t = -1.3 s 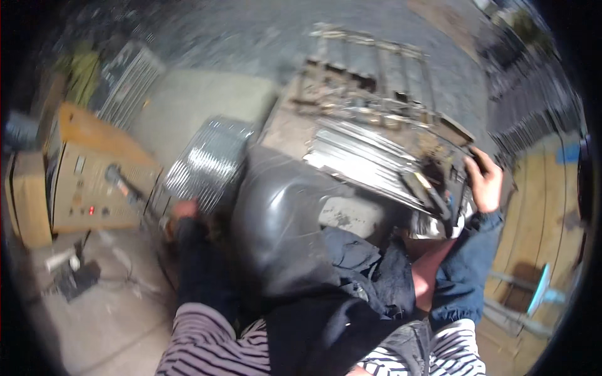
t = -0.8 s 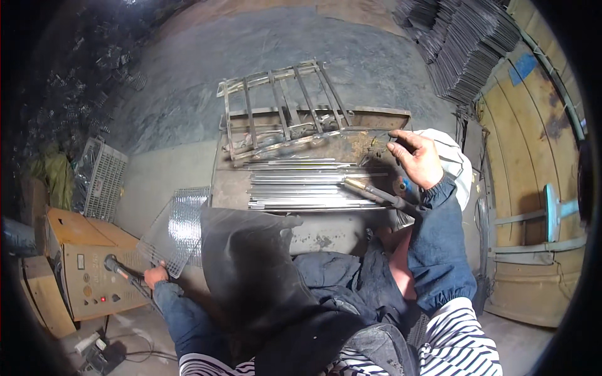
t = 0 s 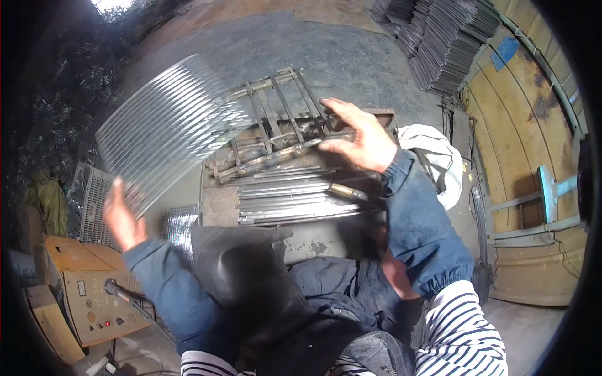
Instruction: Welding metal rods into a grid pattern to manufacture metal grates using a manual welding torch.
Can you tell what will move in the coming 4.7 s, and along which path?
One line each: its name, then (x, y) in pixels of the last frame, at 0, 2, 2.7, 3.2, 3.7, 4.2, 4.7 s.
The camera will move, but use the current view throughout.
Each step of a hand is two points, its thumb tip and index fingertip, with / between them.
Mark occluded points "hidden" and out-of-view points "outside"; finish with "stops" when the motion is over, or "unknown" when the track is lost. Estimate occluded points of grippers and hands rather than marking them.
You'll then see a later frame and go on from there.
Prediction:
wire mesh panel: (174, 132) (267, 110) (259, 123) (268, 119) (268, 118) (263, 118) (269, 117)
welding torch: (357, 196) (406, 195) (484, 167) (381, 165) (374, 159) (375, 164) (375, 158)
metal welding jig frame: (270, 124) (271, 128) (262, 138) (268, 131) (267, 130) (259, 129) (267, 129)
left hand: (116, 179)/(122, 178) (297, 152)/(292, 123) (289, 156)/(286, 130) (295, 144)/(291, 123) stops
right hand: (325, 147)/(325, 102) (404, 200)/(407, 188) (475, 203)/(469, 185) (387, 187)/(390, 172) (380, 178)/(382, 165) (376, 180)/(375, 172) (381, 178)/(384, 165)

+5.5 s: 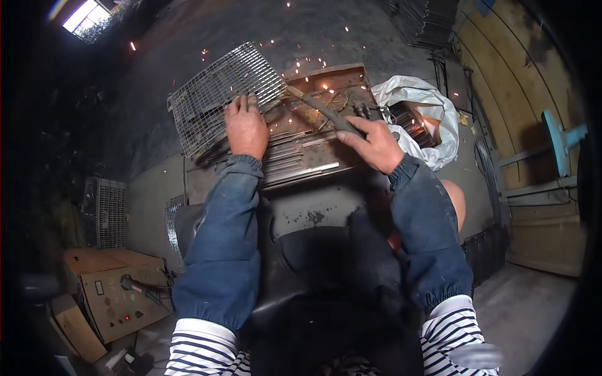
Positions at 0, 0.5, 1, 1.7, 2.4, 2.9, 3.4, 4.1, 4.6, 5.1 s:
welding torch: (327, 113) (308, 130) (304, 130) (302, 132) (288, 140) (290, 141) (287, 139) (292, 138) (272, 154) (270, 157)
left hand: (257, 113)/(251, 95) (252, 115)/(245, 91) (256, 112)/(251, 93) (232, 134)/(224, 113) (229, 133)/(225, 113) (233, 137)/(227, 116) (233, 131)/(224, 113) (235, 146)/(217, 121) (214, 152)/(208, 133) (220, 152)/(210, 133)
right hand: (341, 135)/(345, 120) (322, 153)/(324, 133) (316, 153)/(318, 132) (317, 155)/(318, 134) (302, 161)/(302, 143) (301, 161)/(303, 147) (302, 161)/(302, 140) (309, 161)/(310, 141) (288, 176)/(288, 154) (284, 178)/(284, 154)

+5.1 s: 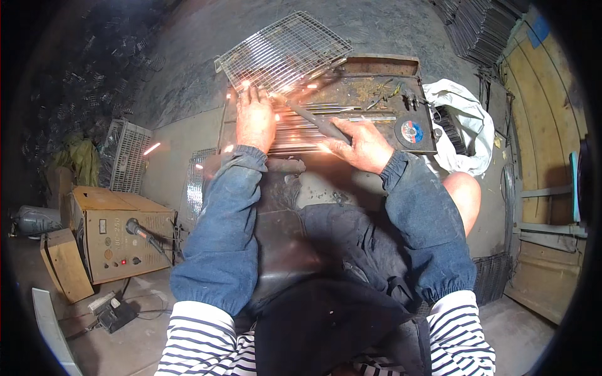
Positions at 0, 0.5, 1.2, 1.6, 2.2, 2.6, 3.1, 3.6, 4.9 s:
wire mesh panel: (283, 55) (281, 56) (280, 57) (297, 49) (301, 50) (298, 49) stops
welding torch: (318, 121) (317, 123) (338, 100) (413, 84) (375, 96) (374, 96) (375, 89) (359, 94) (345, 100)
metal welding jig frame: (283, 65) (281, 66) (280, 66) (296, 60) (302, 61) (296, 60) (300, 59) (301, 57) (300, 54)
left hand: (265, 109)/(259, 88) (263, 112)/(261, 101) (273, 107)/(268, 91) (306, 75)/(300, 68) (319, 83)/(316, 58) (319, 84)/(316, 56) (322, 82)/(316, 63) (300, 81)/(298, 61) (277, 88)/(275, 72)
right hand: (328, 144)/(331, 122) (327, 144)/(327, 126) (352, 130)/(356, 109) (420, 120)/(422, 103) (381, 120)/(391, 107) (380, 118)/(387, 104) (383, 115)/(389, 98) (366, 115)/(372, 103) (356, 125)/(362, 108)

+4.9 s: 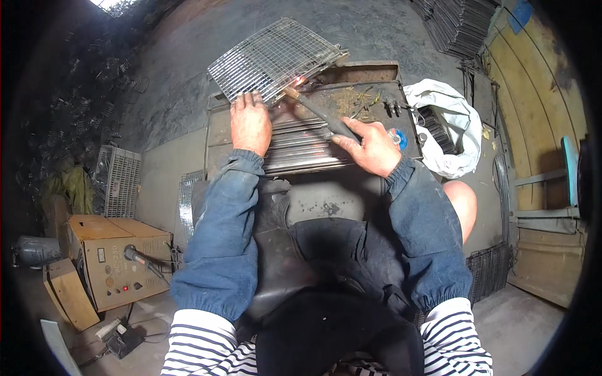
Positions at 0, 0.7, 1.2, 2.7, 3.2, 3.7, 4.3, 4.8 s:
wire mesh panel: (274, 61) (275, 61) (274, 62) (265, 64) (266, 65) (266, 64) (263, 64) (257, 69)
welding torch: (325, 116) (323, 128) (314, 123) (360, 113) (355, 112) (355, 111) (353, 109) (351, 114)
metal welding jig frame: (277, 70) (277, 69) (278, 73) (269, 74) (271, 75) (270, 75) (266, 75) (258, 76)
left hand: (257, 108)/(254, 91) (262, 114)/(257, 102) (259, 111)/(254, 93) (296, 99)/(297, 78) (298, 101)/(298, 78) (300, 101)/(299, 79) (296, 105)/(297, 78) (300, 105)/(296, 83)
right hand: (337, 140)/(343, 121) (325, 143)/(324, 127) (325, 144)/(328, 128) (372, 140)/(379, 122) (364, 136)/(371, 120) (364, 134)/(369, 118) (363, 134)/(370, 118) (362, 139)/(367, 121)

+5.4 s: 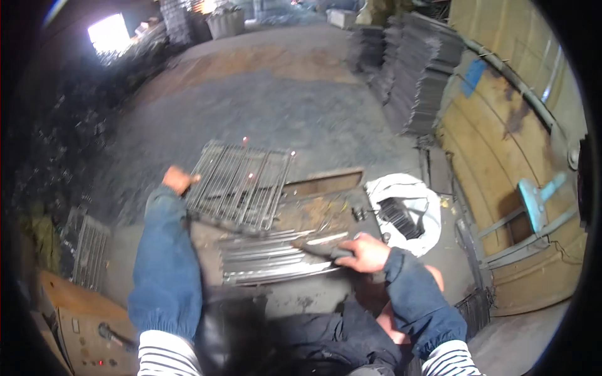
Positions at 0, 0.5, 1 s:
wire mesh panel: (241, 184) (233, 161) (357, 266)
welding torch: (323, 250) (339, 225) hidden
left hand: (200, 178)/(185, 179) (183, 169)/(190, 169) (310, 312)/(317, 312)
right hand: (342, 259)/(340, 241) (355, 239)/(357, 222) (386, 224)/(411, 179)

